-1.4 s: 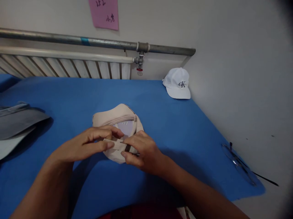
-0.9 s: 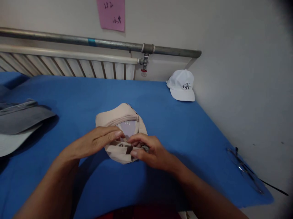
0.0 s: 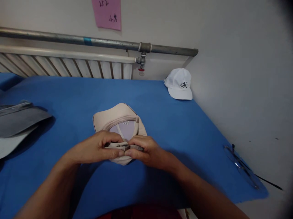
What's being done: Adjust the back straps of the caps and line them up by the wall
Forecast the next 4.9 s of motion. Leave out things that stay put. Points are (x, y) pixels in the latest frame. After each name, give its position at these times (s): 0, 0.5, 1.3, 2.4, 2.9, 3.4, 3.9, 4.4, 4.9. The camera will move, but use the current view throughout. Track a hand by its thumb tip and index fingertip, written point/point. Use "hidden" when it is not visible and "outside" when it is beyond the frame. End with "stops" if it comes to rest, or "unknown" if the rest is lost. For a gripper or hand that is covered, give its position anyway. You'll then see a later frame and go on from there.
left hand: (125, 154)/(122, 155) (123, 151)/(119, 155) (108, 156)/(123, 144) (122, 152)/(125, 151) (118, 157)/(122, 154) (121, 149)/(128, 147) (117, 144)/(124, 144) (120, 146)/(125, 144) (125, 143)/(126, 146)
right hand: (126, 152)/(131, 154) (127, 151)/(134, 155) (132, 143)/(134, 149) (132, 147)/(131, 148) (131, 147)/(129, 149) (135, 150)/(132, 151) (143, 148)/(137, 144) (140, 143)/(135, 141) (133, 143)/(133, 142)

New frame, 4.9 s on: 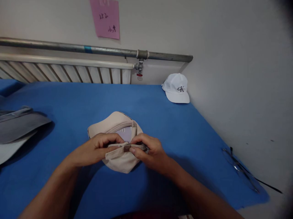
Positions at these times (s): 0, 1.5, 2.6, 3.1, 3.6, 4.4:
left hand: (123, 147)/(125, 150) (131, 149)/(130, 153) (126, 151)/(129, 150) (127, 148)/(129, 152) (118, 177)/(127, 159) (127, 152)/(118, 160)
right hand: (131, 147)/(131, 146) (140, 148)/(135, 147) (141, 145)/(134, 146) (131, 153)/(131, 148) (130, 153)/(135, 156) (132, 150)/(137, 155)

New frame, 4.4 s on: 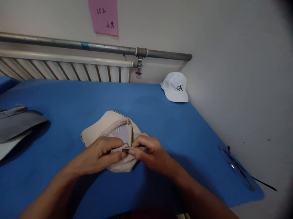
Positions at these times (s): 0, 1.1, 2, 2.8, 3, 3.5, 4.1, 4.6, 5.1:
beige baseball cap: (113, 137) (113, 138) (113, 140) (106, 139) stops
left hand: (125, 152)/(116, 160) (120, 152)/(123, 154) (127, 160)/(128, 153) (123, 149)/(127, 139) (123, 149)/(126, 139) (124, 144)/(123, 136) (127, 146)/(124, 139) (126, 145)/(123, 140) (125, 146)/(122, 141)
right hand: (130, 150)/(134, 154) (127, 152)/(125, 144) (131, 152)/(133, 152) (129, 150)/(129, 149) (126, 152)/(125, 151) (130, 145)/(128, 148) (130, 146)/(130, 147) (126, 147)/(129, 147) (128, 149)/(129, 145)

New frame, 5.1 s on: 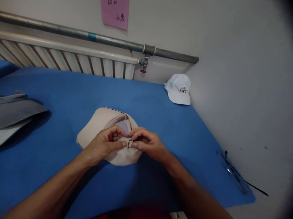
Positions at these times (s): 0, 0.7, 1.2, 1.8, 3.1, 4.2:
beige baseball cap: (110, 136) (110, 135) (110, 135) (113, 137) (113, 136) (109, 143)
left hand: (129, 142)/(126, 137) (128, 142)/(125, 136) (129, 142)/(124, 139) (126, 147)/(125, 143) (122, 141)/(124, 138) (112, 163)/(112, 162)
right hand: (132, 145)/(132, 141) (131, 144)/(130, 145) (131, 142)/(127, 141) (132, 148)/(127, 148) (132, 151)/(132, 146) (135, 167)/(141, 163)

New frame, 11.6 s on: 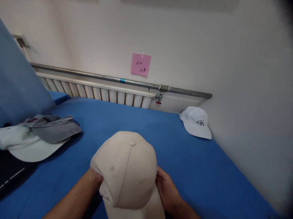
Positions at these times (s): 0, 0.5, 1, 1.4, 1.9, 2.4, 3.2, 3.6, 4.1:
beige baseball cap: (128, 178) (135, 165) (137, 180) (140, 177) (142, 167) stops
right hand: (149, 166)/(142, 169) (159, 160)/(153, 161) (165, 155)/(162, 154) (163, 151)/(162, 148) (163, 149)/(161, 145) (165, 153)/(163, 149) (164, 158)/(162, 152) (163, 162)/(162, 152) (158, 165)/(160, 151)

